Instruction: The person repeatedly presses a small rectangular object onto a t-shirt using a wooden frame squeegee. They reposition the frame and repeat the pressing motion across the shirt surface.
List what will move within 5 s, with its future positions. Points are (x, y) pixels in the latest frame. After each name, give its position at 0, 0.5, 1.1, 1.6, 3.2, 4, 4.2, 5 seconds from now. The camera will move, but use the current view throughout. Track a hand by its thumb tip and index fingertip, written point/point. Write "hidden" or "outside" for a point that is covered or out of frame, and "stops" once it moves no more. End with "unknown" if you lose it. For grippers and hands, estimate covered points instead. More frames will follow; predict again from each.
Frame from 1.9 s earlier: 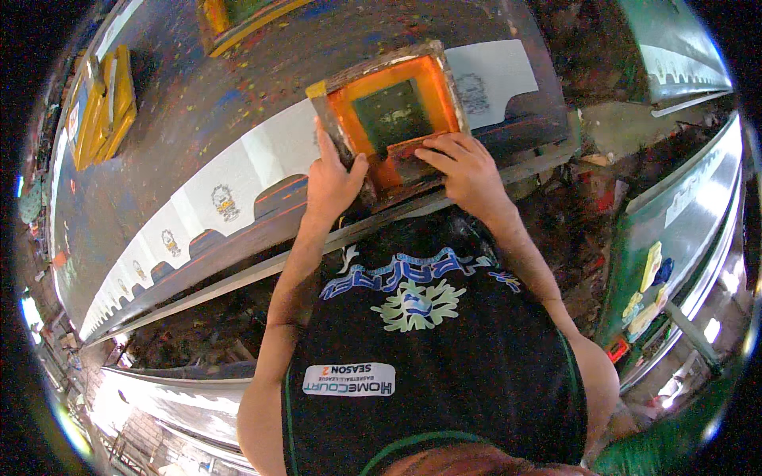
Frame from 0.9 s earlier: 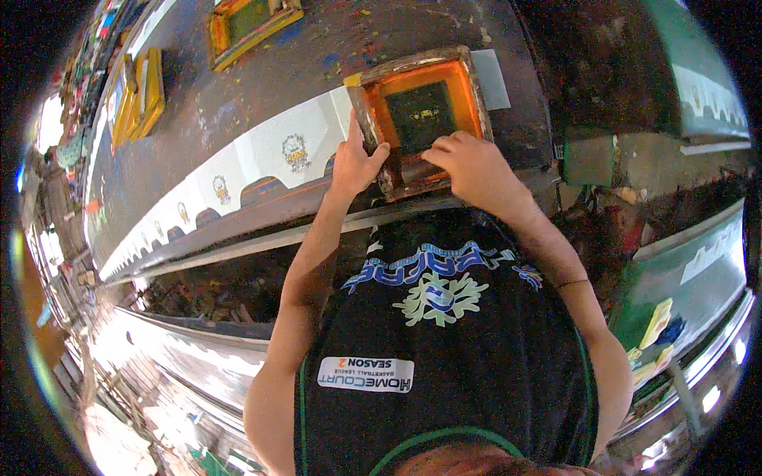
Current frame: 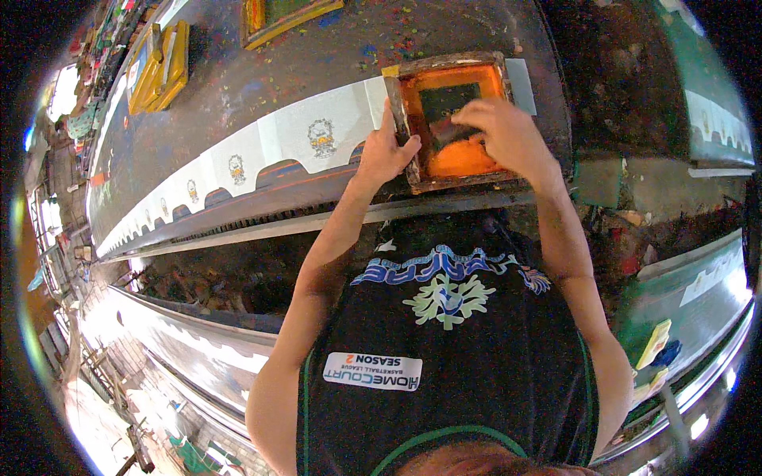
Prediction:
wooden screen-printing frame with orange ink: (452, 120) (457, 119) (463, 116) (540, 110) (559, 383) (478, 379) (466, 375) (467, 363)
small rectangular wooden squeegee: (457, 125) (467, 143) (486, 146) (569, 142) (574, 373) (470, 370) (457, 367) (464, 373)
left hand: (415, 144)/(380, 101) (423, 142)/(387, 99) (428, 140)/(388, 96) (504, 142)/(452, 107) (579, 376)/(565, 394) (502, 366)/(512, 382) (491, 361)/(502, 374) (492, 360)/(507, 367)
right hand: (479, 131)/(458, 118) (494, 153)/(469, 134) (503, 155)/(506, 131) (582, 156)/(584, 129) (576, 364)/(562, 378) (457, 364)/(455, 379) (448, 357)/(445, 376) (457, 366)/(466, 374)

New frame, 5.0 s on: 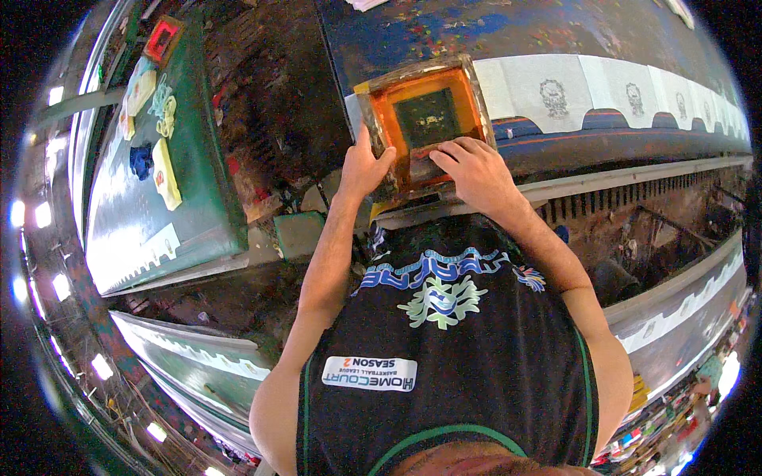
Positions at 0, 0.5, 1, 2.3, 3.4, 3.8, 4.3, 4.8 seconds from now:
wooden screen-printing frame with orange ink: (427, 124) (430, 127) (436, 126) (440, 121) (529, 108) (530, 108) (529, 110) (538, 108)
small rectangular wooden squeegee: (438, 155) (417, 101) (437, 139) (456, 155) (553, 139) (551, 140) (548, 146) (546, 115)
left hand: (395, 148)/(365, 124) (394, 149)/(362, 115) (401, 148)/(367, 112) (410, 145)/(371, 107) (490, 128)/(467, 91) (492, 126)/(465, 90) (501, 124)/(462, 83) (511, 124)/(472, 83)
right hand: (453, 169)/(435, 154) (435, 103)/(414, 89) (463, 150)/(441, 136) (480, 167)/(458, 148) (567, 159)/(554, 138) (566, 157)/(554, 136) (563, 147)/(546, 131) (564, 120)/(546, 107)

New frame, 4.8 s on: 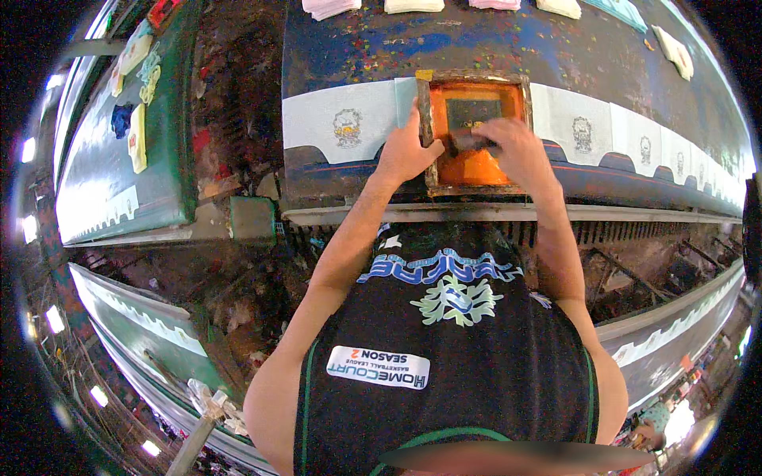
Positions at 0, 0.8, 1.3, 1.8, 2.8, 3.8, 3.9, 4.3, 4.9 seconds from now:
wooden screen-printing frame with orange ink: (475, 131) (481, 134) (474, 128) (566, 135) (576, 140) stops
small rectangular wooden squeegee: (476, 138) (486, 139) (482, 161) (573, 167) (573, 166) (574, 166) (575, 167) (575, 120) (581, 142)
left hand: (439, 143)/(411, 98) (446, 148)/(415, 102) (434, 144)/(407, 98) (525, 150)/(504, 100) (533, 138)/(541, 109) (548, 141)/(562, 135) (542, 147)/(557, 137) (505, 188)/(503, 169) (512, 173)/(505, 166)
right hand: (496, 146)/(477, 130) (516, 152)/(493, 130) (504, 176)/(488, 155) (582, 185)/(577, 164) (581, 182)/(576, 162) (585, 183)/(577, 163) (585, 182)/(577, 162) (584, 130)/(575, 111) (597, 153)/(586, 136)

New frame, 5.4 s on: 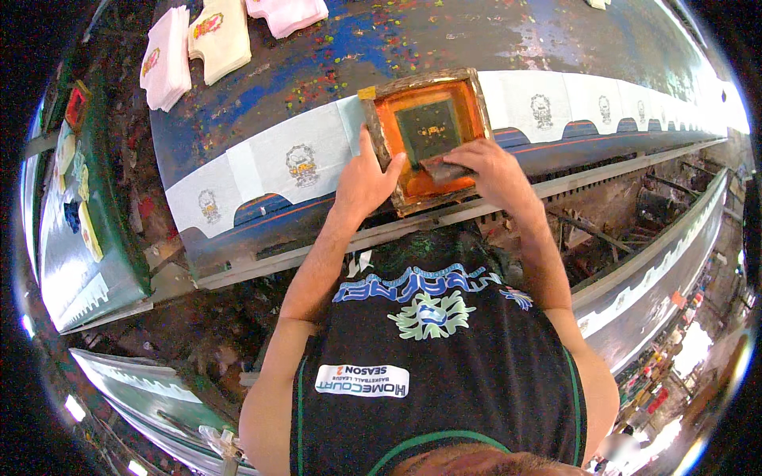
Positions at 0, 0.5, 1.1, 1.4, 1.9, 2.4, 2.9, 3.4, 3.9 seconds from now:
wooden screen-printing frame with orange ink: (430, 138) (450, 129) (545, 115) (546, 116) (531, 119) (532, 119) (536, 120) (534, 119) (541, 119)
small rectangular wooden squeegee: (449, 165) (460, 167) (543, 149) (544, 150) (539, 152) (529, 102) (541, 117) (546, 143) (544, 142)
left hand: (400, 157)/(359, 127) (405, 156)/(365, 115) (493, 134)/(464, 92) (487, 137)/(459, 98) (486, 137)/(452, 104) (490, 136)/(456, 109) (499, 134)/(465, 107) (500, 134)/(463, 105) (494, 133)/(454, 106)
right hand: (473, 170)/(450, 154) (485, 179)/(465, 163) (556, 164)/(546, 146) (555, 167)/(546, 147) (549, 162)/(540, 147) (543, 107)/(531, 97) (556, 120)/(542, 108) (560, 150)/(547, 136) (558, 150)/(544, 134)

